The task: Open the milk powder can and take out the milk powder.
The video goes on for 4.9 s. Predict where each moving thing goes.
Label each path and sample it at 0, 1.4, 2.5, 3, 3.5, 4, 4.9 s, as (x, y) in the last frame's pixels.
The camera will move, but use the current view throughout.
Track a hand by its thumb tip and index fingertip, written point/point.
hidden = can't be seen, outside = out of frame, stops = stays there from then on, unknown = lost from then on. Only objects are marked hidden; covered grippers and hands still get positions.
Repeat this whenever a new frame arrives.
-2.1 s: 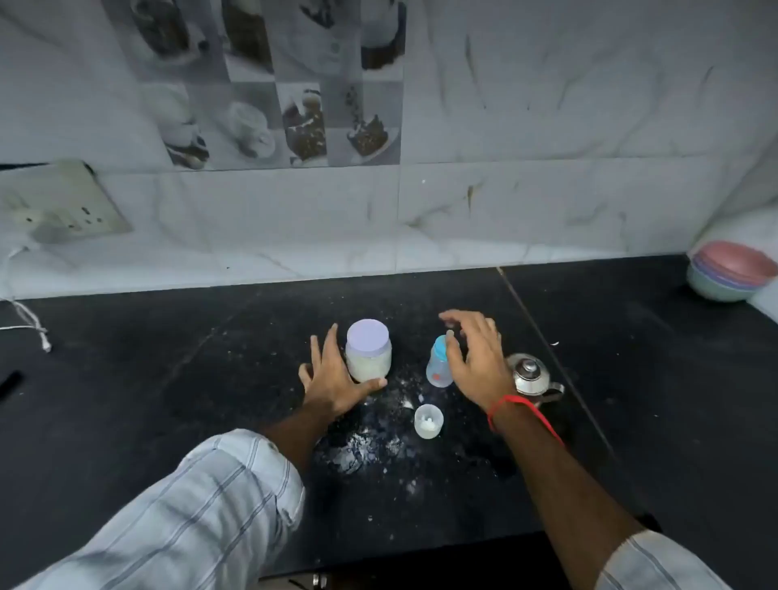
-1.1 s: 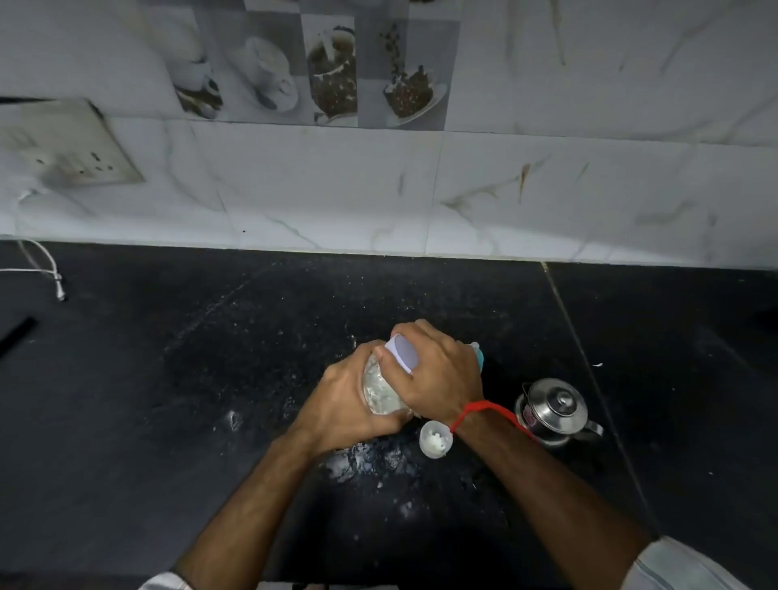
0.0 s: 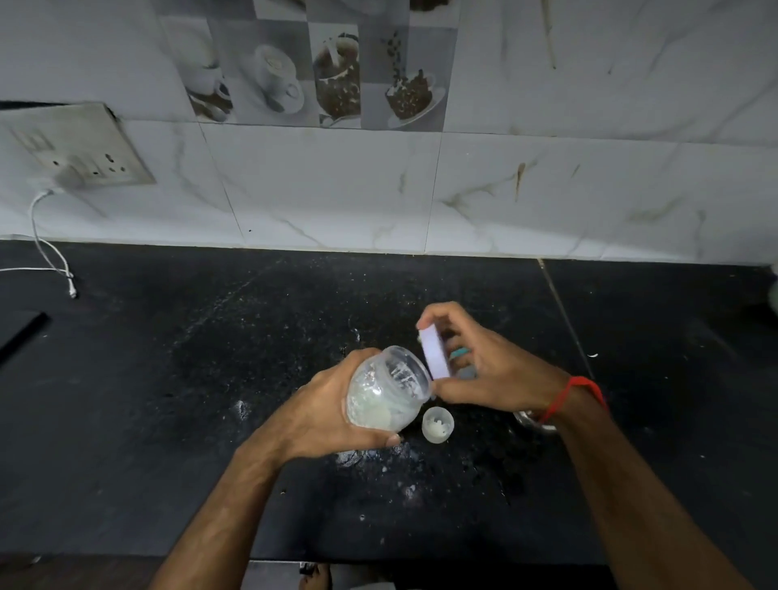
clear milk powder jar: (387, 392) (406, 398) (416, 407) (411, 398) (397, 389) (404, 397) (397, 389)
lavender jar lid: (434, 353) hidden hidden hidden (343, 466) stops
left hand: (397, 443)/(387, 352) (435, 447)/(402, 350) (444, 458)/(411, 359) (440, 447)/(406, 348) (423, 439)/(384, 346) (429, 449)/(392, 351) (422, 440)/(386, 345)
right hand: (432, 390)/(419, 327) (412, 386)/(415, 376) (430, 414)/(433, 422) (416, 392)/(426, 398) (437, 371)/(442, 378) (443, 373)/(443, 378) (450, 381)/(447, 385)

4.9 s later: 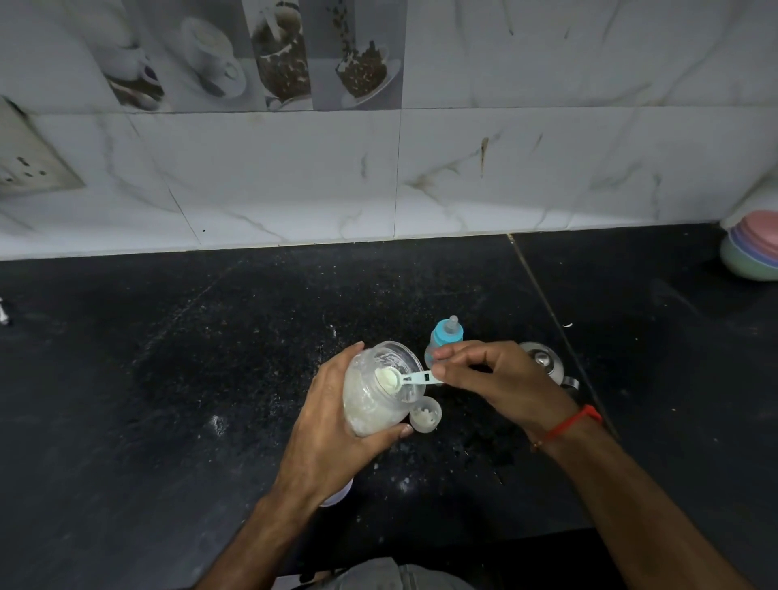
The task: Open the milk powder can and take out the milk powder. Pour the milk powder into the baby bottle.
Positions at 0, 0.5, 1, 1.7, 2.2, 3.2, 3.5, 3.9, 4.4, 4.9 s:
clear milk powder jar: (382, 389) (358, 395) (349, 394) (351, 384) (360, 382) (356, 373) (351, 363) stops
small measuring scoop: (407, 378) (445, 382) (433, 416) (434, 416) (434, 416) (365, 364) hidden hidden hidden hidden
left hand: (413, 439)/(365, 344) (389, 436)/(339, 351) (379, 433)/(325, 351) (378, 428)/(325, 349) (383, 428)/(332, 347) (381, 412)/(341, 353) (375, 401)/(332, 339) (380, 408)/(317, 341) (460, 352)/(449, 290) (472, 341)/(457, 314)
right hand: (435, 374)/(433, 378) (473, 388)/(468, 396) (452, 430)/(450, 420) (457, 436)/(453, 426) (456, 436)/(453, 426) (401, 372)/(408, 374) (417, 366)/(428, 361) (417, 434)/(425, 392) (421, 431)/(439, 383) (479, 353)/(488, 330)

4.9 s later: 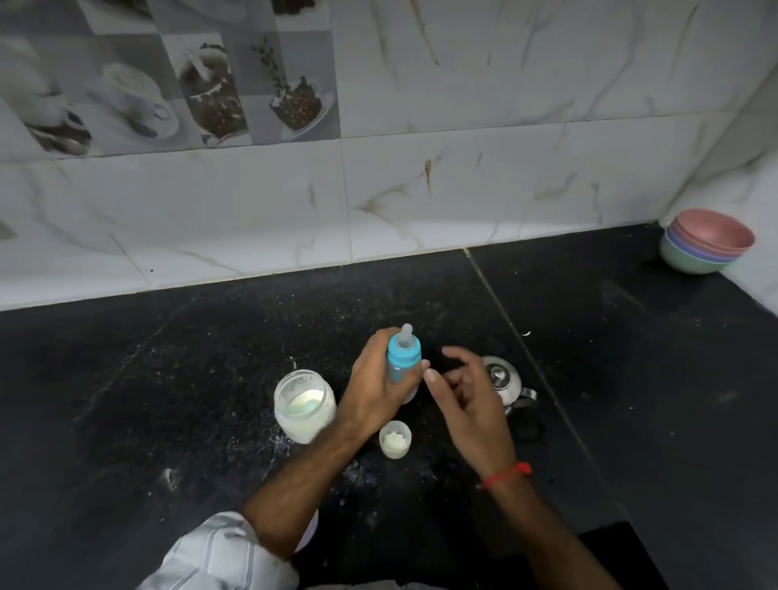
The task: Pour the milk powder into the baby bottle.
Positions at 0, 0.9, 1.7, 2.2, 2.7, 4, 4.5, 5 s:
small clear plastic cup: (395, 439) (395, 439) (395, 439) (395, 439) (399, 416) (390, 361) stops
clear baby bottle: (402, 377) (346, 427) (303, 426) (315, 420) (319, 427) (378, 407) (380, 405) (383, 401)
blue bottle ring with nipple: (405, 348) (345, 399) (427, 469) (418, 483) stops
left hand: (425, 364)/(408, 338) (376, 446)/(369, 401) (345, 438)/(312, 403) (360, 430)/(317, 399) (355, 431)/(317, 406) (408, 422)/(369, 383) (410, 419)/(373, 378) (412, 416)/(375, 375)
right hand: (427, 377)/(436, 352) (373, 401)/(355, 329) (425, 480)/(425, 452) (401, 470)/(415, 419) (391, 437)/(400, 399) (412, 372)/(376, 358) (409, 371)/(373, 357) (409, 366)/(379, 353)

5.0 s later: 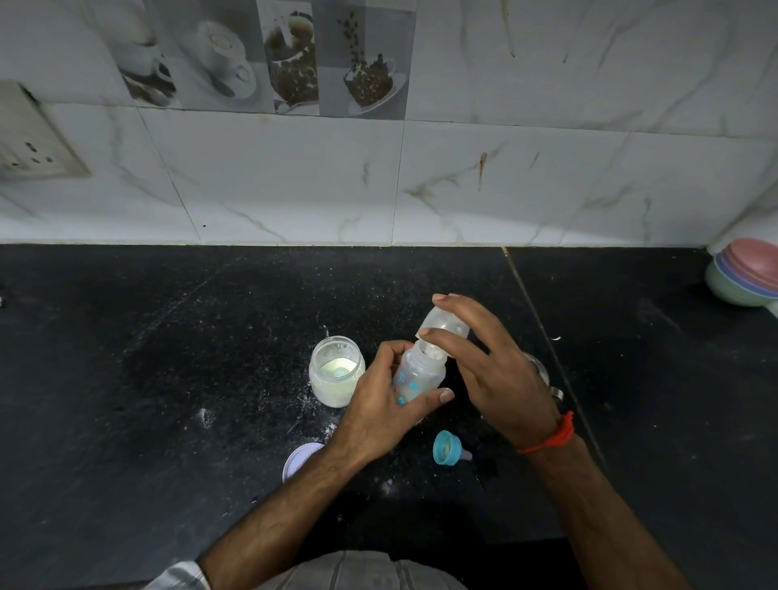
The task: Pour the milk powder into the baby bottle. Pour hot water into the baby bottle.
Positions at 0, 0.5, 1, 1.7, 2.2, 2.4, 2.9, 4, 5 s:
small clear plastic cup: (444, 328) (443, 333) (441, 340) (451, 336) (419, 390) (411, 391) (421, 391) hidden hidden
clear baby bottle: (419, 373) (421, 376) (422, 379) (418, 380) (373, 380) (361, 381) (383, 374) (449, 385) (439, 389)
small steel and glass kettle: (539, 373) (539, 373) (539, 373) (539, 373) (539, 373) (539, 373) (539, 373) (655, 367) (538, 369)
left hand: (450, 389)/(415, 347) (449, 390)/(418, 348) (450, 392)/(419, 350) (447, 399)/(417, 355) (401, 392)/(372, 357) (390, 391)/(361, 355) (412, 383)/(381, 348) (476, 403)/(452, 358) (468, 408)/(449, 360)
right hand: (454, 341)/(427, 324) (450, 350)/(425, 329) (445, 353)/(421, 339) (453, 358)/(453, 316) (412, 411)/(413, 381) (401, 415)/(405, 375) (561, 363)/(571, 363) (596, 321)/(593, 340) (497, 308)/(529, 332)

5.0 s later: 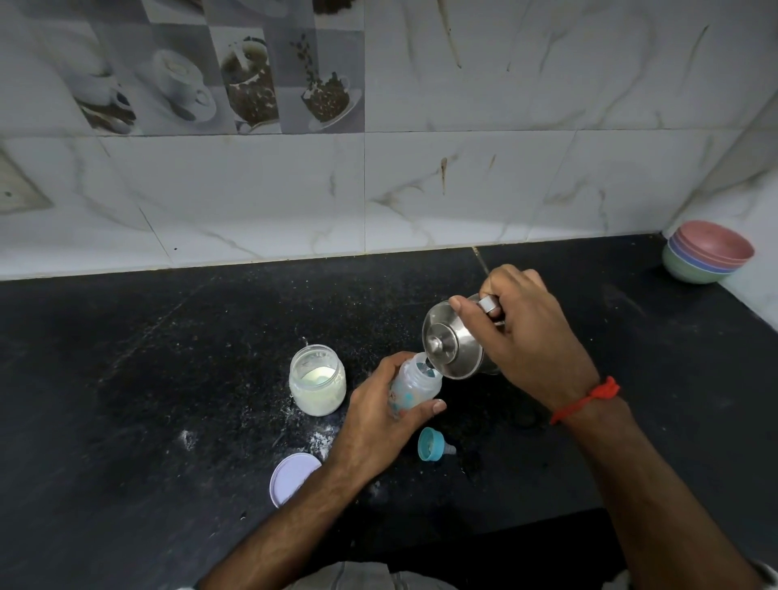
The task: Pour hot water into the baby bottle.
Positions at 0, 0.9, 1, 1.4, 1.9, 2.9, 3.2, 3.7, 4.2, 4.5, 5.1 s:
clear baby bottle: (413, 384) (414, 386) (414, 387) (412, 390) (411, 391) (416, 388) (416, 387) (413, 381) (397, 379) (380, 379) (376, 386)
small steel and glass kettle: (459, 338) (454, 325) (454, 325) (451, 321) (451, 316) (468, 292) (467, 288) (465, 324) (484, 359) (495, 378) (501, 371)
left hand: (442, 400)/(420, 356) (441, 403)/(419, 360) (440, 404)/(418, 362) (437, 407)/(418, 366) (438, 409)/(416, 366) (441, 407)/(422, 365) (442, 406)/(422, 365) (439, 400)/(416, 358) (420, 392)/(396, 356) (403, 390)/(379, 357) (402, 399)/(375, 364)
right hand: (457, 300)/(487, 320) (451, 294)/(487, 308) (450, 294)/(485, 307) (448, 295)/(481, 305) (448, 292)/(478, 304) (462, 273)/(491, 287) (461, 275)/(489, 287) (473, 300)/(502, 322) (510, 340)/(516, 367) (529, 365)/(522, 390) (420, 456)/(424, 415)

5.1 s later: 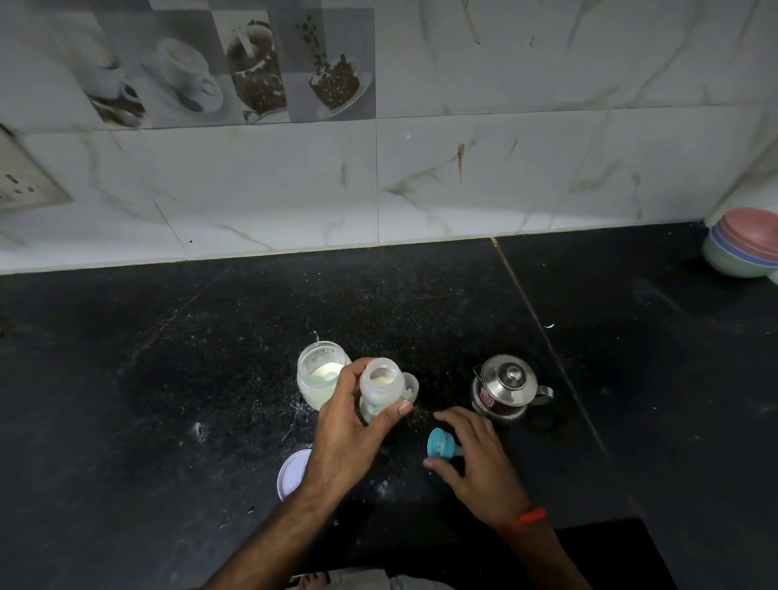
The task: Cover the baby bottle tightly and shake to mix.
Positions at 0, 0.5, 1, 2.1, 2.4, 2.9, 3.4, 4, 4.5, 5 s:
clear baby bottle: (381, 388) (387, 401) (399, 415) (388, 387) (394, 389) (422, 386) (429, 389) (444, 349) (424, 410) (482, 342)
blue bottle ring with nipple: (442, 445) (446, 405) (424, 404) (399, 350) (414, 357) (453, 358) (457, 353) (504, 341) (430, 367) hidden
left hand: (407, 402)/(380, 365) (412, 422)/(390, 378) (432, 432)/(417, 380) (415, 391)/(395, 347) (421, 400)/(410, 349) (443, 400)/(444, 345) (448, 395)/(447, 344) (441, 380)/(356, 265) (355, 363)/(359, 294) (352, 369)/(366, 300)
right hand: (428, 458)/(434, 416) (431, 426)/(455, 389) (413, 425)/(405, 387) (448, 366)/(413, 358) (417, 389)/(434, 315) (407, 352)/(408, 344) (409, 344)/(412, 340) (489, 328)/(496, 316) (399, 401)/(414, 318) (513, 334)/(476, 324)

